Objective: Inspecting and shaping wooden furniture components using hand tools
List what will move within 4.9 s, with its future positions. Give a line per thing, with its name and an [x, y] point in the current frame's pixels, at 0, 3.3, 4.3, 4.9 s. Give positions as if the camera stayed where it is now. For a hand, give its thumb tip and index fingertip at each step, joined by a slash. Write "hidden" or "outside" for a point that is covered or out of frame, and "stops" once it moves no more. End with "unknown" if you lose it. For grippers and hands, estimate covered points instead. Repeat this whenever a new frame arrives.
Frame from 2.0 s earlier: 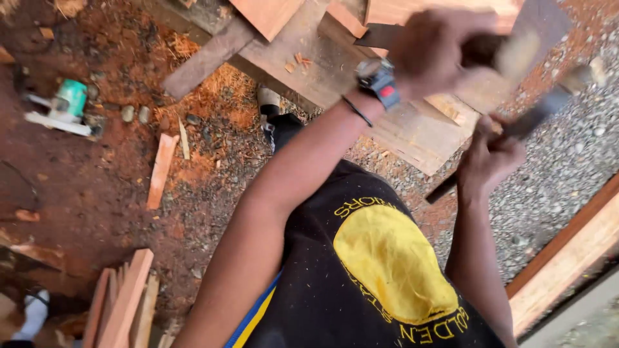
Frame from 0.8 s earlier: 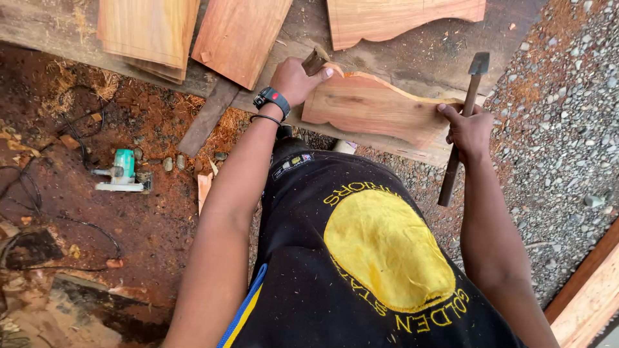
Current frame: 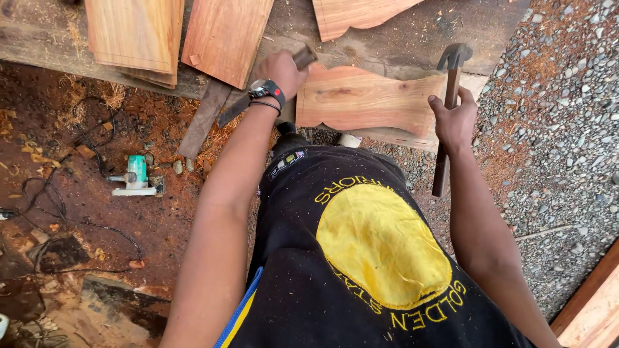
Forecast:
claw hammer with wooden handle: [449, 108] [442, 131] [412, 71] [408, 83]
reddish curved-profile board with dark knot: [369, 101] [374, 106] [393, 69] [393, 69]
right hand: [430, 96]/[451, 88] [418, 126]/[439, 121] [389, 85]/[431, 76] [397, 101]/[423, 74]

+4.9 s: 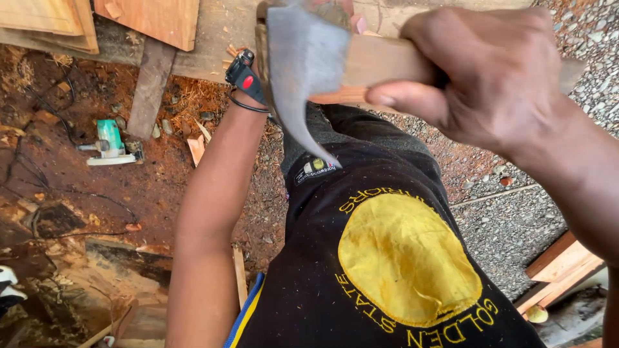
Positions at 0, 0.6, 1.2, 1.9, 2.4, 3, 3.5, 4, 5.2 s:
claw hammer with wooden handle: [397, 63] [414, 36] [414, 44] [460, 38] [480, 52] [473, 48] [417, 49] [414, 38] [500, 97]
broad-bladed knife with dark handle: hidden hidden hidden outside [291, 4] [311, 2] hidden hidden outside
left hand: [346, 51]/[339, 21] [323, 55]/[315, 40] outside outside outside [355, 10]/outside [359, 21]/outside [344, 17]/[328, 1] outside
right hand: [379, 94]/[420, 46] [374, 63]/[437, 37] [366, 67]/[430, 44] [441, 63]/[477, 62] [461, 72]/[492, 70] [447, 74]/[481, 53] [380, 72]/[449, 49] [368, 57]/[430, 38] [478, 85]/[487, 97]

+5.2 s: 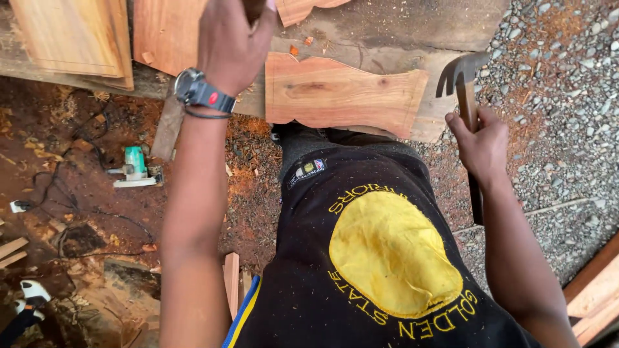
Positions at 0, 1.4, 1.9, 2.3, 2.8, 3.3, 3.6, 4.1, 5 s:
claw hammer with wooden handle: [470, 126] [430, 164] [458, 155] [449, 129] [391, 87] [386, 100] stops
broad-bladed knife with dark handle: [251, 10] hidden outside stops
reddish curved-profile board with dark knot: [345, 95] [345, 95] [345, 103] [325, 96] outside outside outside [12, 106] outside
right hand: [451, 116]/[460, 126] [414, 150]/[422, 149] [447, 147]/[454, 146] [436, 125]/[448, 122] [379, 104]/[386, 82] [348, 101]/[363, 85] [333, 105]/[350, 92] [330, 140]/[348, 130] [314, 149]/[336, 146]

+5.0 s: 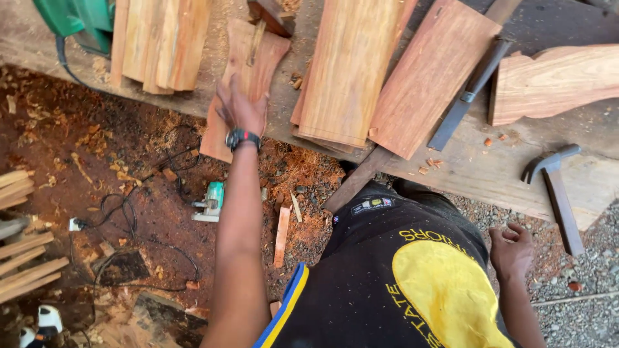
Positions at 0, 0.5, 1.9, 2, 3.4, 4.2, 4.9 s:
claw hammer with wooden handle: [559, 193] [559, 193] outside outside [408, 86] stops
broad-bladed knife with dark handle: [468, 97] [468, 97] [468, 97] [468, 97] [468, 97] [468, 97] [510, 109]
pale curved-profile board: [561, 82] [561, 82] [561, 82] [561, 82] [578, 147] [509, 201] [516, 186]
yellowish rectangular plank: [350, 63] [345, 59] [560, 175] [556, 174] [546, 176] stops
left hand: [270, 95]/[239, 72] [380, 88]/[330, 48] [600, 226]/[588, 192] [601, 226]/[587, 199] [482, 151]/[466, 130] [466, 197]/[446, 200] [466, 171]/[451, 173]
right hand: [493, 226]/[510, 225] [507, 199]/[524, 191] outside outside outside/[596, 154] [512, 95]/[488, 77] [526, 102]/[531, 89]

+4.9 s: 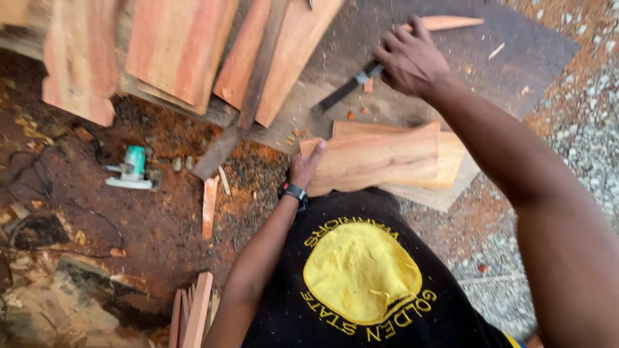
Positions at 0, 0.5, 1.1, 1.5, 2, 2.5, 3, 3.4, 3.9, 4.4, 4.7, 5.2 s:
broad-bladed knife with dark handle: [364, 76] [452, 99] [466, 125] [469, 124] [457, 120] [468, 102] [477, 77] [470, 95] [467, 79] [463, 68] [459, 67] [444, 65]
pale curved-profile board: [372, 159] [385, 124] [414, 92] [418, 96] [420, 85] [421, 89] [417, 89] [420, 89] [415, 102] stops
small wooden offcut block: [368, 85] [368, 85] [368, 85] [368, 85] [368, 85] [368, 85] [379, 58] [382, 51] [380, 47] [371, 21] stops
left hand: [323, 140]/[318, 143] [344, 89]/[325, 101] [365, 57]/[351, 74] [370, 60]/[348, 77] [386, 105]/[389, 53] [380, 80]/[386, 58] [384, 64]/[385, 54] [378, 70]/[377, 69] [386, 70]/[384, 55] [376, 60]/[372, 65] stops
right hand: [374, 70]/[381, 56] [452, 132]/[465, 118] [456, 155]/[472, 148] [463, 153]/[483, 139] [459, 148]/[455, 147] [473, 147]/[487, 120] [502, 101]/[495, 98] [489, 117]/[488, 106] [493, 78]/[480, 74] [487, 60]/[469, 64] [478, 60]/[464, 63] [456, 58]/[443, 65]

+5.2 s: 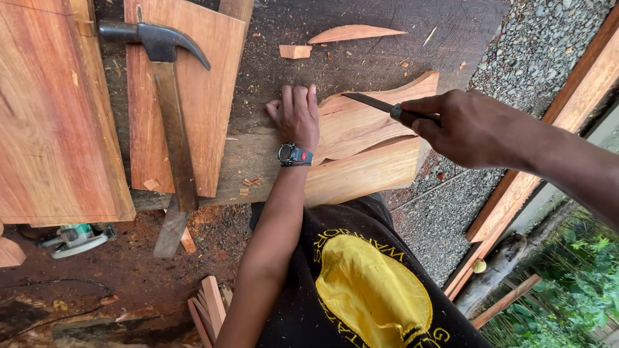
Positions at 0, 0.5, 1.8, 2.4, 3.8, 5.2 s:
broad-bladed knife with dark handle: [395, 111] [401, 112] [395, 115] [386, 121] [353, 152] outside
left hand: [313, 88]/[309, 99] [312, 88]/[308, 101] [312, 92]/[309, 103] [314, 92]/[310, 103] [359, 166]/[359, 160] [89, 133]/[90, 122]
right hand: [411, 124]/[395, 115] [423, 123]/[406, 109] [417, 126]/[401, 113] [401, 129]/[387, 122] [373, 183]/[377, 146] [425, 111]/[437, 97]

